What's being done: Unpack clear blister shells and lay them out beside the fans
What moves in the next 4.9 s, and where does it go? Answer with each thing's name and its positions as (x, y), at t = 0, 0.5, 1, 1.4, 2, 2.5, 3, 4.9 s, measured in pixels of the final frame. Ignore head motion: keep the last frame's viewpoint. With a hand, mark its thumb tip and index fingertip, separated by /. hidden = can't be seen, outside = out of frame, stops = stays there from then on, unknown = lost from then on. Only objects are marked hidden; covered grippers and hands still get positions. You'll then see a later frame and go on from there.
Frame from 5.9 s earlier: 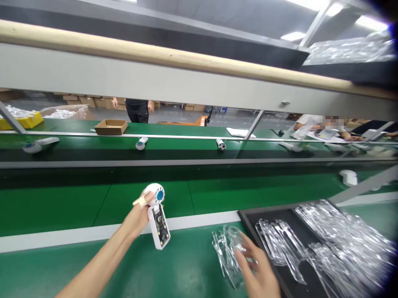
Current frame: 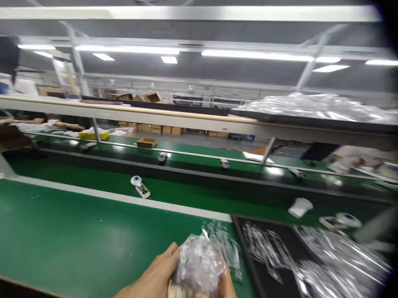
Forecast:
bundle of bagged clear shells: (199, 265) (109, 232) (106, 230) (111, 239) (111, 233) (110, 236) (85, 214) (99, 231)
left hand: (191, 296)/(193, 254) (85, 235)/(110, 222) (96, 217)/(104, 209) (106, 221)/(113, 220) (107, 213)/(111, 217) (102, 211)/(103, 215) (88, 192)/(86, 198) (102, 220)/(111, 218)

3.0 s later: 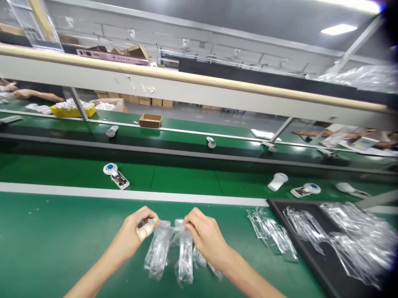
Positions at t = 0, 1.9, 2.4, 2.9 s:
bundle of bagged clear shells: (171, 251) (159, 241) (163, 228) (119, 251)
left hand: (157, 218)/(156, 224) (158, 229)/(165, 223) (160, 235)/(166, 222) (130, 216)/(133, 207)
right hand: (189, 219)/(185, 225) (174, 229)/(171, 227) unknown

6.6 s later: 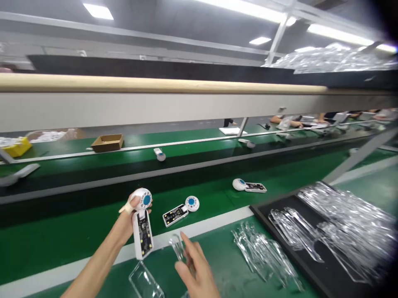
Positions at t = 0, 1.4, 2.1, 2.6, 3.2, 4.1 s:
white handheld fan: (142, 222) outside (2, 221) outside stops
white handheld fan: (181, 211) (181, 211) (159, 216) (139, 221) (119, 218) (109, 262)
clear blister shell: hidden hidden hidden (157, 271) (160, 271) (130, 284)
right hand: (180, 263)/(181, 237) (116, 252)/(113, 263) unknown

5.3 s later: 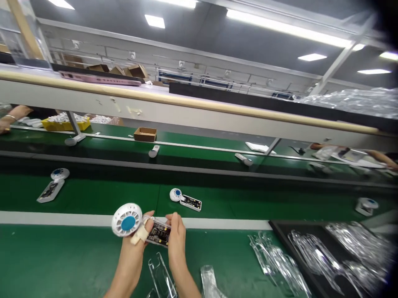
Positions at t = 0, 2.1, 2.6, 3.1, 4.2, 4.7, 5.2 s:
white handheld fan: (142, 226) (86, 182) (86, 182) (86, 182) hidden hidden hidden
white handheld fan: (185, 199) (153, 208) (150, 222) (161, 231) (71, 184) stops
clear blister shell: hidden hidden hidden hidden outside (217, 272) (188, 257)
thin clear plastic bag: hidden hidden hidden hidden outside (182, 281) (180, 280)
thin clear plastic bag: hidden hidden hidden hidden outside (222, 268) (198, 249)
left hand: (151, 220)/(150, 214) (155, 192)/(150, 193) (160, 215)/(160, 215) (160, 210)/(162, 207) (183, 277)/(185, 281) (180, 256)/(178, 261) (177, 264)/(175, 272)
right hand: (175, 215)/(165, 219) (160, 223)/(164, 207) unknown

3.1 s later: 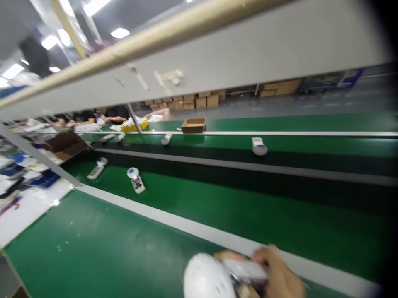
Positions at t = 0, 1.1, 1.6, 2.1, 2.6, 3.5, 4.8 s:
white handheld fan: (223, 276) (137, 174) stops
left hand: (218, 235)/(219, 225) outside outside outside outside outside unknown

